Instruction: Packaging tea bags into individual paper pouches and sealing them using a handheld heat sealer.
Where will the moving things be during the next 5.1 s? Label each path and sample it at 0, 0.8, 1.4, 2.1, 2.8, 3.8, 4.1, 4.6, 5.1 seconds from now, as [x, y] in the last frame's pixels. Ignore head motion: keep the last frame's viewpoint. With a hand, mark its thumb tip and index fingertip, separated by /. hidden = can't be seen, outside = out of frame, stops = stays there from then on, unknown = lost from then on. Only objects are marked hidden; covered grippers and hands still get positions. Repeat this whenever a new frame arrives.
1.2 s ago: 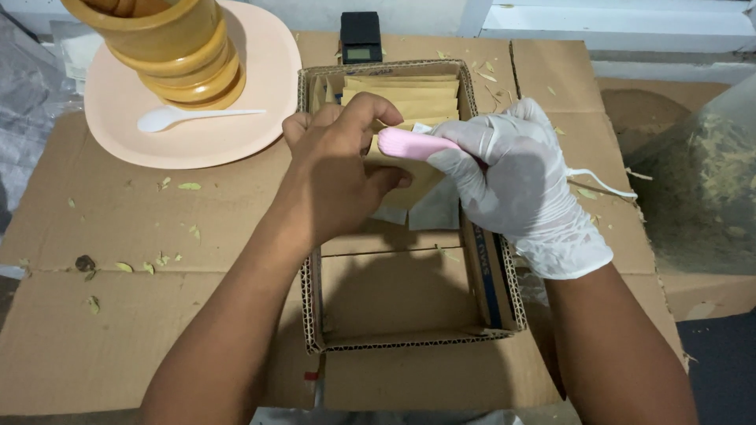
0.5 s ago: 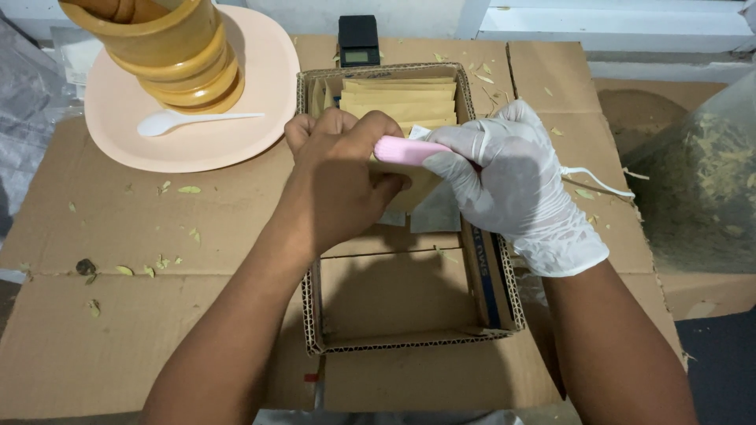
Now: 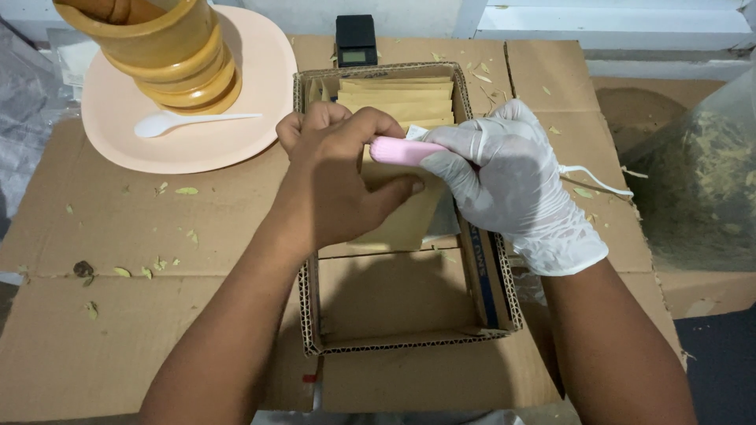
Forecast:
pink handheld heat sealer: [419, 152] [417, 154] [415, 152] [414, 153] [417, 156] [419, 135] stops
brown paper pouch: [397, 205] [401, 185] [399, 183] [401, 189] [402, 192] [392, 172] stops
left hand: [422, 189]/[401, 143] [418, 183]/[400, 148] [413, 178]/[401, 154] [414, 175]/[404, 152] [416, 177]/[398, 148] [406, 162]/[382, 132] [400, 161]/[375, 134] [407, 170]/[371, 134] [406, 174]/[382, 127]
right hand: [425, 155]/[419, 140] [424, 154]/[414, 138] [422, 153]/[419, 142] [417, 157]/[419, 154] [416, 161]/[416, 159] [416, 140]/[431, 152] [412, 139]/[420, 83] [415, 141]/[433, 64] [413, 143]/[434, 61]

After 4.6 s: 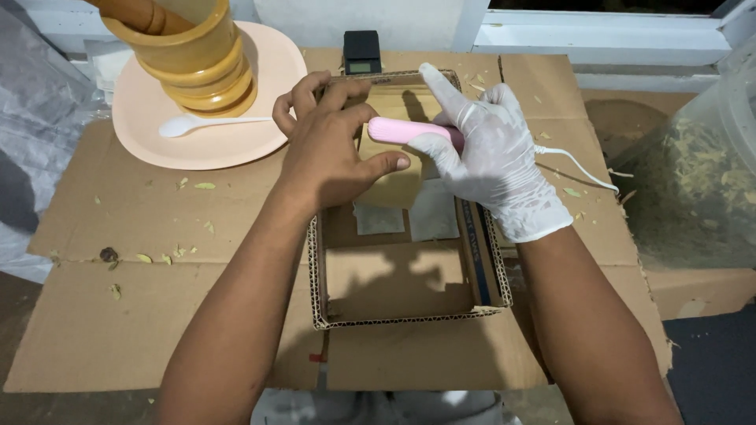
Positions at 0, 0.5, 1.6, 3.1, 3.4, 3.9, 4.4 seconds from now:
left hand: [407, 163]/[375, 132] [406, 167]/[385, 126] [407, 167]/[385, 135] [406, 167]/[385, 132] [407, 167]/[383, 129] [405, 167]/[380, 127] [408, 172]/[391, 137]
right hand: [414, 135]/[429, 69] [412, 136]/[431, 66] [414, 134]/[431, 73] [415, 138]/[419, 83] [415, 136]/[417, 85] [415, 137]/[417, 86] [414, 138]/[416, 93]

